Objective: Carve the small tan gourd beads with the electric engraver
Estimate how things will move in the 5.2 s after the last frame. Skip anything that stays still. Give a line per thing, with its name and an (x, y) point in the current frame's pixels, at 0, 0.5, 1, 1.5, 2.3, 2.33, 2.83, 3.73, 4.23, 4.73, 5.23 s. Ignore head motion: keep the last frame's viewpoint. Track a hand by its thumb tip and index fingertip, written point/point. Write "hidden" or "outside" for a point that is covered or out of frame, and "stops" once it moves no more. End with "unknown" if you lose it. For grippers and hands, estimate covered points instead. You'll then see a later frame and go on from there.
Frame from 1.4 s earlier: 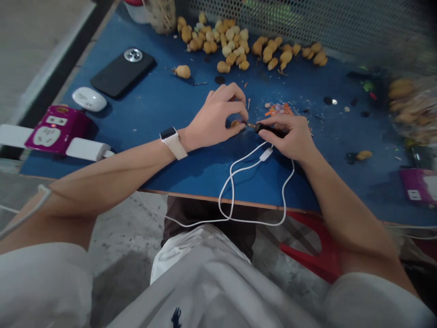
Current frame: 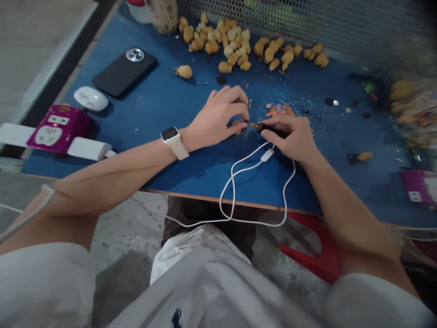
black electric engraver with white cord: (273, 131) (273, 131) (274, 129) (274, 128) (281, 112) (281, 111) (284, 110) (278, 124) stops
small pink-tipped engraver bit: hidden (245, 122) (246, 119) (245, 116) (249, 120) (249, 120) (249, 119) (242, 109) (242, 110) (243, 115) (246, 110)
left hand: (244, 122)/(243, 124) (238, 120)/(241, 123) (245, 118)/(244, 123) (243, 114)/(243, 119) (246, 121)/(249, 123) (246, 121)/(249, 123) (246, 121)/(248, 123) (241, 111)/(240, 112) (240, 113)/(239, 115) (244, 120)/(244, 119) (231, 129)/(232, 116)

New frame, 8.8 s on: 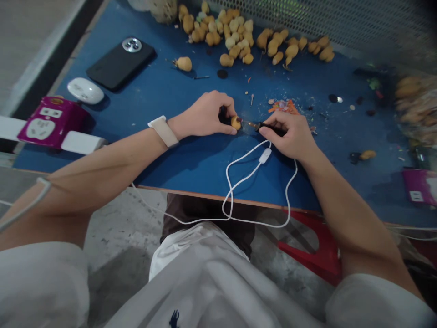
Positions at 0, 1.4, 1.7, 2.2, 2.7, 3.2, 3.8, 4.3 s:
black electric engraver with white cord: (272, 129) (270, 127) (269, 128) (267, 126) (267, 127) (272, 126) (285, 117) (287, 116)
small pink-tipped engraver bit: (240, 119) (239, 117) (239, 116) (238, 116) (239, 118) (242, 115) (279, 75) (286, 75)
right hand: (253, 129)/(262, 131) (251, 127)/(262, 131) (251, 127)/(261, 130) (250, 126)/(260, 129) (252, 127)/(259, 129) (256, 123)/(264, 127) (296, 96)/(274, 114) (300, 94)/(271, 115)

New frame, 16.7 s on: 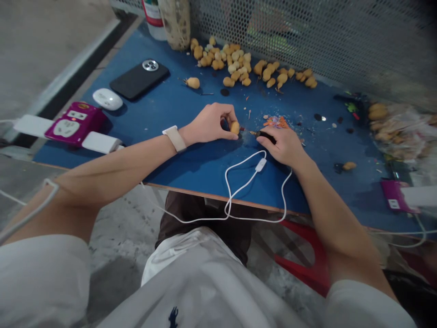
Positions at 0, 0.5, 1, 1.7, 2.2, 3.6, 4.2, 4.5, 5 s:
black electric engraver with white cord: (268, 137) (267, 136) (266, 137) (265, 137) (265, 137) (263, 138) (264, 138) (266, 136) (278, 137)
right hand: (254, 136)/(254, 140) (253, 137)/(254, 139) (252, 136)/(252, 138) (251, 136)/(252, 138) (251, 137)/(253, 140) (249, 138)/(252, 140) (250, 139)/(253, 142) (252, 137)/(254, 140) (257, 153)/(264, 143)

